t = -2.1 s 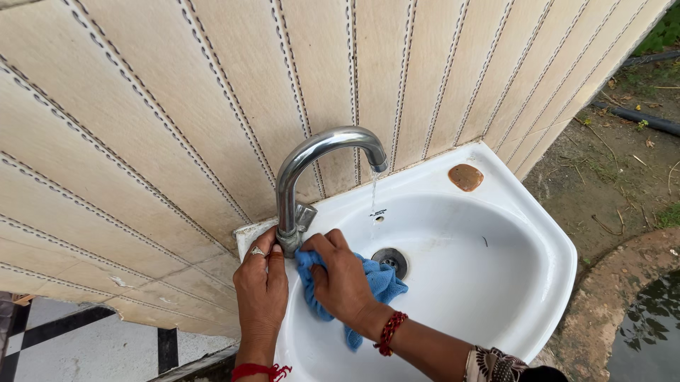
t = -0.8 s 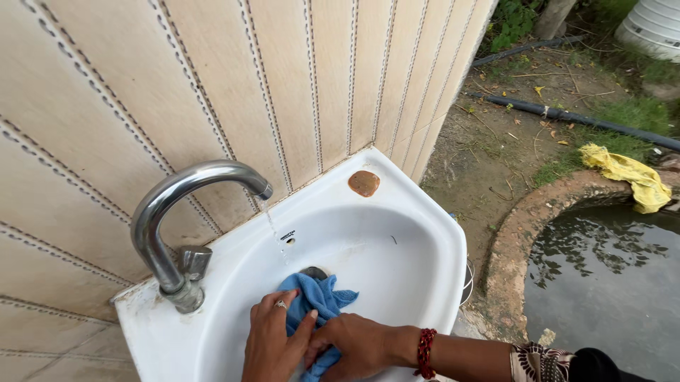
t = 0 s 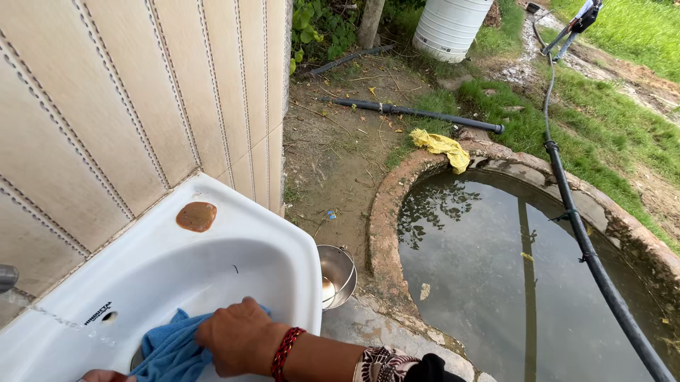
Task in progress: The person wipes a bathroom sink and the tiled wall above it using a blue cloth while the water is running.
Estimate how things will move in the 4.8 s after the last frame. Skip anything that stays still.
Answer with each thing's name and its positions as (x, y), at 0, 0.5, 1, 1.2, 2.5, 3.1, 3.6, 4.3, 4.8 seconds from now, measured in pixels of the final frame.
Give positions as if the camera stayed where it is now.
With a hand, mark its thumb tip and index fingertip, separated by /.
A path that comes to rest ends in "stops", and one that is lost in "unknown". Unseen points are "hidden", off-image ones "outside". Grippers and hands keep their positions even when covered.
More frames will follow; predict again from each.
blue cloth: (175, 348) outside (207, 368) (197, 373) (185, 375) outside outside outside outside
left hand: (172, 353)/(159, 336) (179, 360)/(168, 343) (196, 372)/(187, 367) outside/(156, 368) (122, 365)/(120, 361) (140, 345)/(139, 341) (125, 375)/(125, 380) outside outside
right hand: (221, 352)/(213, 346) outside (202, 320)/(188, 310) (233, 312)/(224, 311) (217, 291)/(203, 289) (202, 319)/(197, 305) (217, 360)/(207, 365) outside outside

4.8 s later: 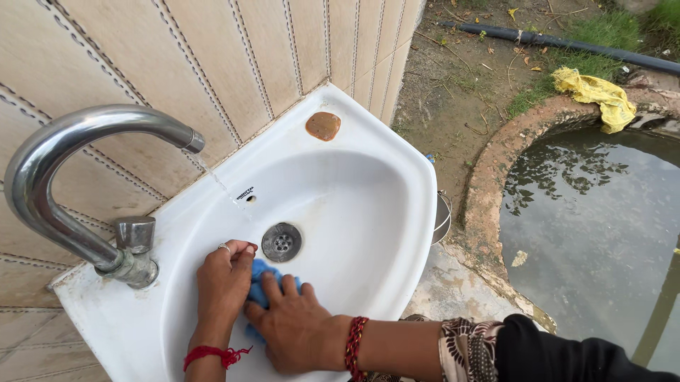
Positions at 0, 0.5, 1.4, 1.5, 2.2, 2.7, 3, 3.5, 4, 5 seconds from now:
blue cloth: (266, 289) (332, 195) (324, 197) (283, 221) (330, 210) (243, 363) (317, 332) outside (231, 371) (194, 219)
left hand: (250, 248)/(252, 251) (244, 259)/(239, 249) (219, 267)/(221, 256) (215, 269)/(218, 255) (210, 296)/(208, 282) (174, 322)/(175, 306) (159, 327)/(162, 312) (149, 326)/(162, 314) (128, 337)/(149, 323) (188, 292)/(125, 269)
right hand: (272, 349)/(253, 303) (339, 223)/(327, 201) (336, 228)/(310, 204) (304, 250)/(281, 223) (360, 225)/(328, 233) (274, 361)/outside (367, 332)/(348, 359) (282, 374)/outside (281, 364)/outside (230, 242)/(178, 224)

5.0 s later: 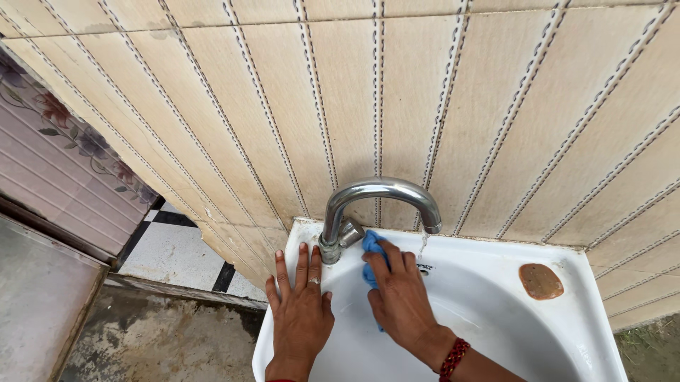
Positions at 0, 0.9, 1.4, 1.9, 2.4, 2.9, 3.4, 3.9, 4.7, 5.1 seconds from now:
blue cloth: (373, 263) (359, 287) (362, 276) (359, 279) (363, 278) (350, 290) (340, 280) (341, 297) (351, 292) (348, 298)
left hand: (328, 297)/(315, 251) (325, 307)/(315, 250) (325, 308)/(315, 251) (325, 310)/(314, 252) (324, 310)/(313, 251) (322, 304)/(313, 254) (299, 270)/(307, 254) (246, 261)/(265, 242) (236, 263)/(254, 237) (243, 263)/(261, 237)
right hand: (378, 298)/(363, 259) (367, 297)/(361, 254) (376, 304)/(368, 247) (367, 308)/(372, 244) (340, 308)/(351, 252) (350, 285)/(347, 260) (353, 296)/(342, 273) (311, 286)/(305, 263) (304, 281)/(308, 235) (297, 289)/(311, 240)

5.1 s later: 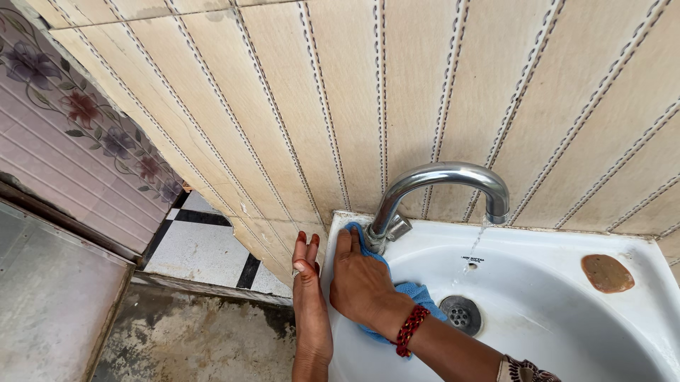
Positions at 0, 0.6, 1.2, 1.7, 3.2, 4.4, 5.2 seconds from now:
blue cloth: (393, 294) (381, 311) (403, 309) (393, 310) (457, 316) (536, 373) (514, 360)
left hand: (294, 259)/(301, 232) (324, 250)/(317, 233) (352, 256)/(326, 241) (340, 252)/(326, 238) (416, 314)/(410, 302) (424, 321)/(409, 322) (420, 313)/(408, 312)
right hand: (340, 285)/(350, 235) (390, 297)/(357, 268) (413, 274)/(398, 259) (394, 285)/(376, 275) (415, 342)/(436, 294) outside/(543, 381) outside/(529, 372)

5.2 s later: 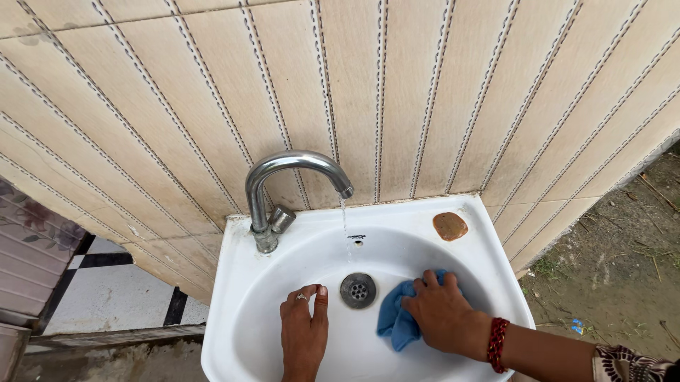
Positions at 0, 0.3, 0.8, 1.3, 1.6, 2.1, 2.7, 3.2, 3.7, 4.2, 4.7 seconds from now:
blue cloth: (404, 311) (311, 356) (326, 288) (395, 288) (344, 356) (349, 267) (359, 260) (347, 257) (385, 269) (420, 253) (414, 250)
left hand: (321, 289)/(317, 292) (301, 284)/(303, 291) (288, 282)/(294, 281) (314, 281)/(313, 292) (312, 288)/(312, 297) (365, 274)/(334, 248) (356, 242)/(343, 247) (329, 226)/(331, 262) (375, 240)/(376, 242) (432, 234)/(420, 239) (428, 228)/(414, 232)
right hand: (426, 328)/(416, 318) (332, 375)/(313, 364) (307, 337)/(306, 308) (394, 329)/(378, 288) (326, 351)/(316, 331) (349, 225)/(334, 258) (333, 227)/(328, 247) (342, 234)/(329, 247) (394, 239)/(389, 219) (449, 273)/(449, 231) (456, 279)/(455, 233)

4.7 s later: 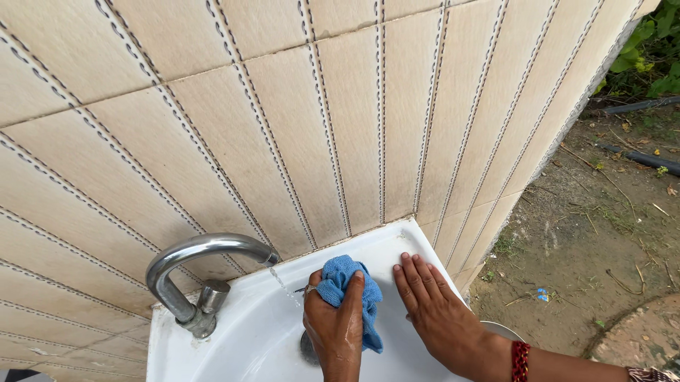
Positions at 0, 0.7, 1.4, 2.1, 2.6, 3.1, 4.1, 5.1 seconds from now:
blue cloth: (351, 294) (359, 284) (355, 270) (347, 267) (340, 283) (331, 295) (340, 289) (345, 294)
left hand: (358, 268)/(348, 272) (369, 262)/(349, 262) (366, 249)/(344, 246) (358, 249)/(332, 242) (350, 269)/(328, 253) (343, 279)/(332, 273) (355, 271)/(340, 265) (361, 276)/(343, 267)
right hand: (403, 305)/(391, 260) (381, 296)/(370, 251) (398, 269)/(378, 252) (405, 279)/(374, 251) (367, 293)/(387, 253) (358, 298)/(369, 249) (392, 303)/(384, 258) (370, 286)/(374, 243)

